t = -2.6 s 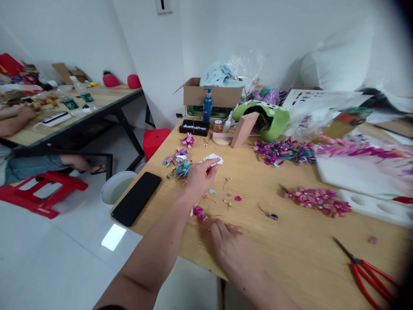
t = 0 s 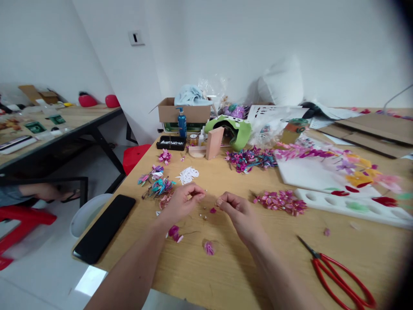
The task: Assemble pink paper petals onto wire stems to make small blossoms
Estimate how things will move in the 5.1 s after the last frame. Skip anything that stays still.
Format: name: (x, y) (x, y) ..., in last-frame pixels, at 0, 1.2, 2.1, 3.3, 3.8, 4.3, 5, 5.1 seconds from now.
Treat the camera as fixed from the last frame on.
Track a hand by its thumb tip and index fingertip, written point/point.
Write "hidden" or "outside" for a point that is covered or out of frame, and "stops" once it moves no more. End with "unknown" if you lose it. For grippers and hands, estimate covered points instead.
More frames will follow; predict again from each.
left hand: (203, 195)/(205, 197) (201, 193)/(201, 198) (204, 190)/(205, 197) (207, 192)/(204, 195) (205, 191)/(205, 194) (206, 193)/(207, 193) (213, 205)/(210, 192) (213, 206)/(210, 193)
right hand: (218, 201)/(219, 208) (217, 200)/(219, 207) (217, 201)/(216, 205) (207, 203)/(207, 212) (206, 204)/(206, 214) (209, 201)/(208, 210) (213, 200)/(213, 208) (214, 199)/(213, 207)

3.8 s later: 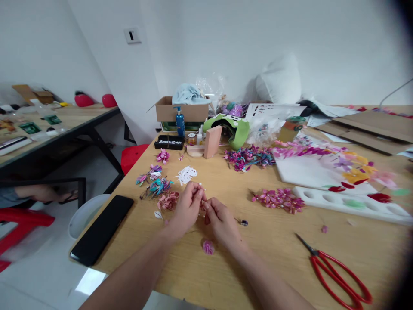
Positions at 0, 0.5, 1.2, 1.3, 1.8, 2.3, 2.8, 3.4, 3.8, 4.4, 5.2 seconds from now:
thin wire stem with pearl bead: (202, 191) (204, 193) (203, 197) (203, 197) (207, 199) (207, 202) (205, 201) (202, 197) (204, 197) (207, 200) (204, 198)
left hand: (203, 191)/(203, 193) (205, 192)/(205, 192) (211, 204)/(208, 191) (211, 205)/(208, 192) (211, 201)/(210, 198) (212, 205)/(207, 207) (209, 200)/(205, 202) (206, 195)/(202, 197) (209, 197)/(203, 200) (211, 200)/(206, 205) (208, 201)/(208, 196)
right hand: (205, 203)/(205, 214) (207, 201)/(206, 209) (212, 199)/(211, 207) (212, 198)/(211, 206) (212, 198)/(211, 206) (213, 196)/(211, 206) (208, 200)/(209, 207) (208, 201)/(210, 207) (213, 195)/(211, 203) (210, 201)/(211, 208) (209, 202)/(208, 207)

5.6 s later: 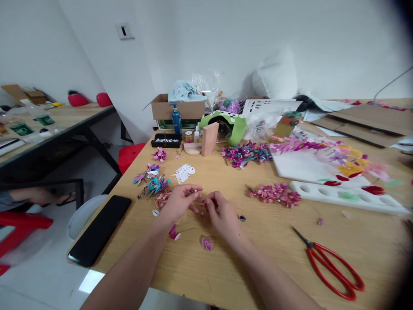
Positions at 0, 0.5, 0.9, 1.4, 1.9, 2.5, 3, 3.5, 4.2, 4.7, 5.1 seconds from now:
red-handled scissors: (327, 263) (327, 263) (327, 263) (327, 263) (272, 250) (210, 234) (208, 232) (208, 234) (216, 229) (209, 226) (208, 225)
left hand: (204, 195)/(204, 189) (203, 193)/(203, 188) (202, 194)/(204, 189) (205, 196)/(203, 191) (206, 195)/(204, 191) (202, 191)/(202, 188) (204, 192)/(205, 190) (205, 194)/(205, 191) (197, 188)/(197, 183) (199, 190)/(197, 185) (201, 190)/(200, 187)
right hand: (208, 200)/(206, 204) (206, 203)/(203, 207) (209, 201)/(207, 204) (283, 237)/(275, 237) unknown

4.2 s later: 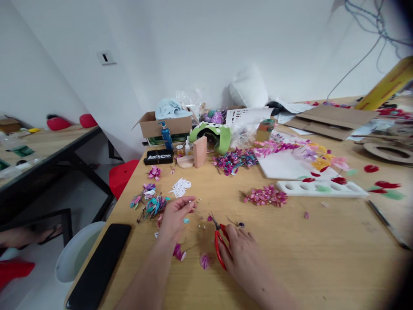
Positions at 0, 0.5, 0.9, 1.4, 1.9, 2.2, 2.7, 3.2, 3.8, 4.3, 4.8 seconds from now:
red-handled scissors: (219, 240) (213, 239) (211, 238) (211, 242) (215, 242) (213, 242) (209, 242) (209, 239) (209, 239) (209, 239) (214, 247)
left hand: (196, 204)/(195, 198) (198, 205)/(196, 200) (201, 206)/(199, 202) (201, 206)/(200, 202) stops
right hand: (219, 239)/(223, 243) (214, 236)/(216, 234) (212, 235)/(215, 237) (206, 237)/(213, 247) (203, 236)/(211, 247) (203, 237)/(212, 248) (209, 239)/(213, 245) (213, 240)/(215, 245) (214, 239)/(216, 242) (213, 240)/(215, 244) (203, 244)/(213, 254)

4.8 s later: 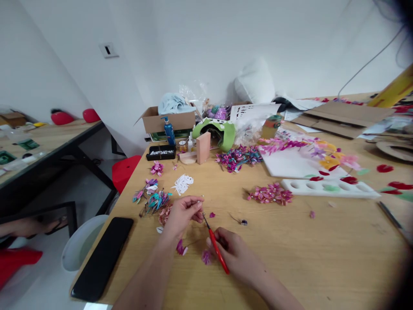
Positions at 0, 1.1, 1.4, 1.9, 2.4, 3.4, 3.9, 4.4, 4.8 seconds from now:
red-handled scissors: (216, 244) (218, 242) (218, 243) (225, 248) (222, 245) (237, 272) (302, 289) (320, 261) (320, 261)
thin wire stem with pearl bead: (201, 205) (202, 207) (202, 207) (199, 203) (201, 205) (210, 221) (213, 234) (206, 223) (208, 221)
left hand: (205, 204)/(204, 201) (208, 206)/(207, 203) (208, 206)/(206, 204) (204, 202)/(203, 200) (206, 204)/(205, 201) (218, 227)/(215, 224) (218, 241)/(218, 236) (209, 225)/(210, 222) (210, 224)/(212, 221)
right hand: (205, 240)/(215, 250) (206, 233)/(216, 248) (207, 234)/(217, 250) (220, 230)/(216, 255) (216, 227)/(213, 252) (232, 254)/(228, 278) (302, 295)/(306, 308) (233, 297)/(232, 260) outside

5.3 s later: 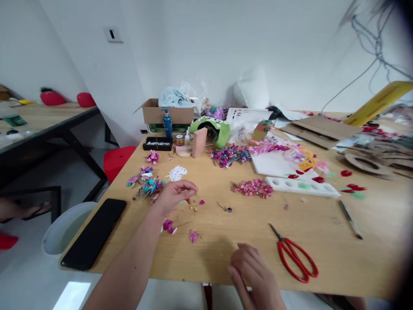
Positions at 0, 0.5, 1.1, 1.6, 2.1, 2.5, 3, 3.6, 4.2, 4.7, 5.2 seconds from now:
thin wire stem with pearl bead: (192, 192) (195, 193) (175, 176) (175, 177) (176, 177) (195, 191) (195, 192) (196, 191) stops
small pink paper petal: (202, 201) (202, 201) (202, 201) (202, 201) (203, 201) (200, 189) stops
left hand: (195, 193)/(196, 192) (197, 192)/(196, 194) (178, 175)/(174, 169) (176, 176)/(173, 171) (178, 177)/(176, 174) (195, 190)/(195, 191) (197, 193)/(196, 198) (197, 192)/(197, 196) (195, 193)/(194, 197) (193, 188)/(196, 190) (195, 189)/(198, 187)
right hand: (232, 267)/(230, 275) (198, 195)/(197, 200) (204, 187)/(203, 191) (206, 188)/(204, 190) (204, 199)/(205, 203) (201, 188)/(203, 192) (199, 189)/(199, 193) (199, 190)/(199, 195) (198, 191)/(199, 195) (201, 185)/(201, 189) (199, 186)/(200, 190)

